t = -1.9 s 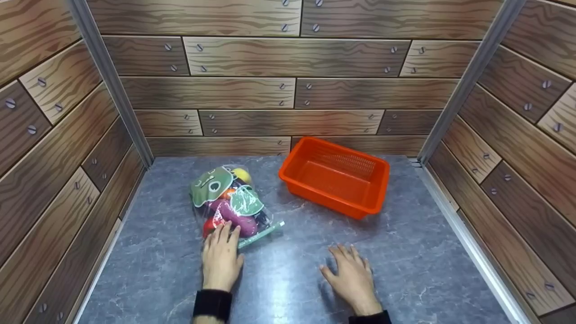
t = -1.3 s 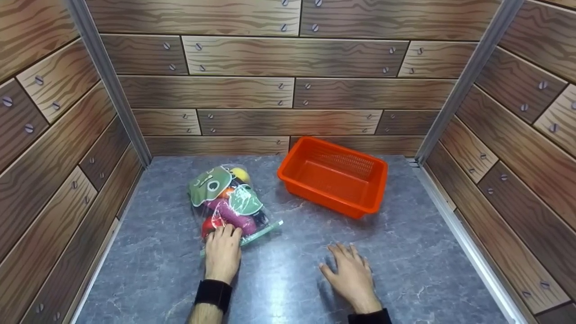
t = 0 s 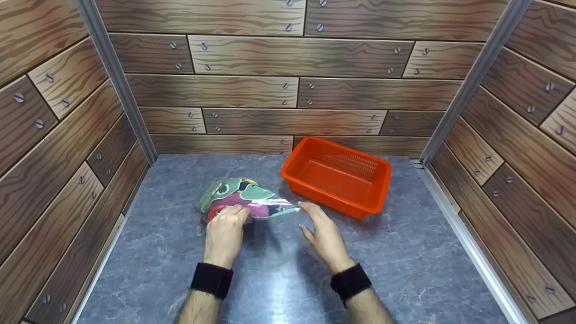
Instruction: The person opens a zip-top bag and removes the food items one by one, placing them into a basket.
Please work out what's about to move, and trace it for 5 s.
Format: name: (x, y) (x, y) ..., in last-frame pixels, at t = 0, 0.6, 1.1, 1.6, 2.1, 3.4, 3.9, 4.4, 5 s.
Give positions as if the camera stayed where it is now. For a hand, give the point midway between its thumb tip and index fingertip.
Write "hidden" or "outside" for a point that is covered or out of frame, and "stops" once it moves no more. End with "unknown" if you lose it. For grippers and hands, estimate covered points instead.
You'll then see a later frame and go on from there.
clear zip-top bag with green print: (243, 199) (254, 202) (274, 209) (285, 213) (290, 217) stops
magenta sweet potato: (249, 206) (265, 211) (274, 206) (286, 208) (292, 211) (288, 211) (292, 210) (296, 210) (301, 211)
left hand: (258, 219) (264, 214) (267, 200) (279, 197) (309, 193) (300, 194) (279, 193) (265, 193) (257, 196)
right hand: (308, 217) (311, 207) (325, 198) (330, 190) (325, 192) (332, 194) (339, 192) (348, 193) (355, 195)

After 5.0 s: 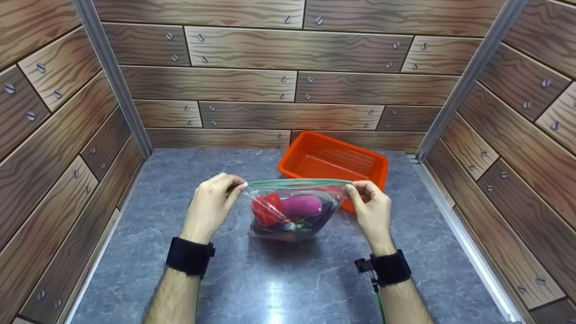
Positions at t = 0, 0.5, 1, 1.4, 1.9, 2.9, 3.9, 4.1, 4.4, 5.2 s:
clear zip-top bag with green print: (291, 211) (293, 210) (295, 213) (296, 215) (293, 221) (290, 230) (292, 231) (291, 230) (281, 226) (272, 216)
magenta sweet potato: (300, 205) (304, 209) (307, 214) (307, 218) (305, 225) (300, 233) (305, 223) (301, 220) (290, 213) (283, 199)
left hand: (256, 190) (279, 196) (283, 199) (285, 193) (290, 193) (298, 200) (300, 204) (296, 203) (287, 200) (275, 192)
right hand: (354, 189) (352, 188) (353, 193) (353, 195) (324, 219) (314, 242) (319, 227) (313, 224) (301, 216) (294, 203)

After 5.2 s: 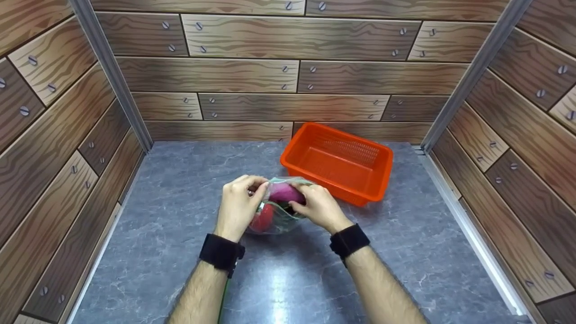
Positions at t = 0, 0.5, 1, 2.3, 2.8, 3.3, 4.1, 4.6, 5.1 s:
clear zip-top bag with green print: (275, 211) (278, 210) (280, 209) (285, 208) stops
magenta sweet potato: (285, 193) (293, 195) (296, 195) (350, 150) (350, 160) (347, 170) (351, 180) (350, 181) (344, 178)
right hand: (297, 197) (306, 200) (315, 198) (380, 165) (376, 171) (371, 178) (369, 183) (368, 186) (365, 198)

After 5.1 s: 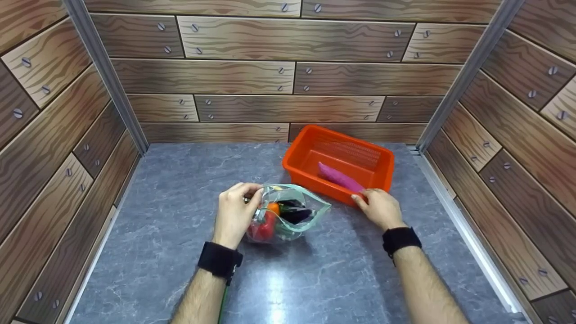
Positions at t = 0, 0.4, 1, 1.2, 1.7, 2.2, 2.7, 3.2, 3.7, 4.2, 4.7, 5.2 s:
clear zip-top bag with green print: (284, 213) (284, 214) (284, 216) (285, 215) (283, 212) (285, 211) (283, 212) (278, 216) (265, 215) stops
orange plastic basket: (338, 167) (353, 172) (359, 180) stops
magenta sweet potato: (341, 178) (355, 190) (359, 201) (359, 201) stops
dark purple eggplant: (296, 216) (296, 216) (296, 216) (296, 216) (296, 216) (296, 216) (296, 216) (281, 210) (275, 211) (279, 212) stops
left hand: (272, 192) (272, 194) (273, 195) (273, 194) (277, 186) (284, 183) (288, 187) (289, 193) (271, 186) stops
right hand: (362, 199) (368, 205) (373, 216) (373, 215) (358, 211) (320, 228) (318, 219) (296, 211) (297, 203) (305, 202) (288, 213) (292, 220)

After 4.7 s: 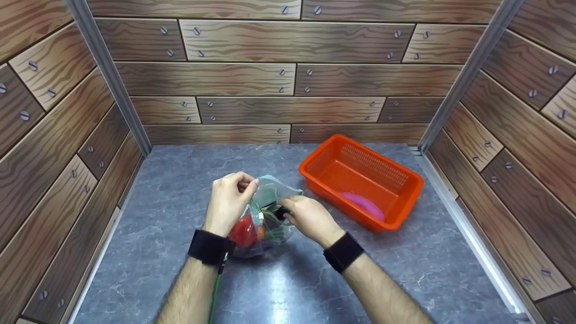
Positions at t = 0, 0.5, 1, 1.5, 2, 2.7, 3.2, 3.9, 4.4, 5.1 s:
dark purple eggplant: (280, 213) (282, 215) (290, 205) (313, 189) (341, 176) (362, 186) (364, 188) stops
right hand: (289, 214) (293, 220) (309, 206) (336, 192) (361, 180) (378, 186) (381, 191) (383, 195) (385, 199) (384, 201)

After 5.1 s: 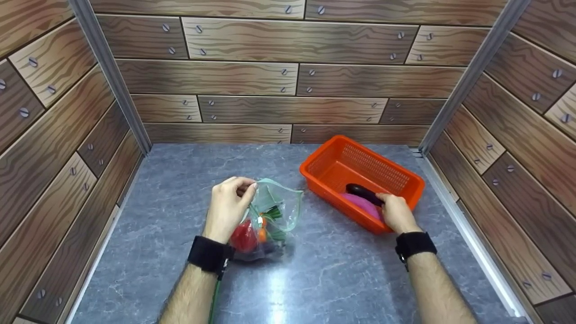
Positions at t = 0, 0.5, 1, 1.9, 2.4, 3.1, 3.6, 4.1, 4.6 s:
right hand: (385, 203) (380, 201) (368, 190) (327, 194) (308, 203) (290, 215) (277, 222) (282, 231) (284, 239)

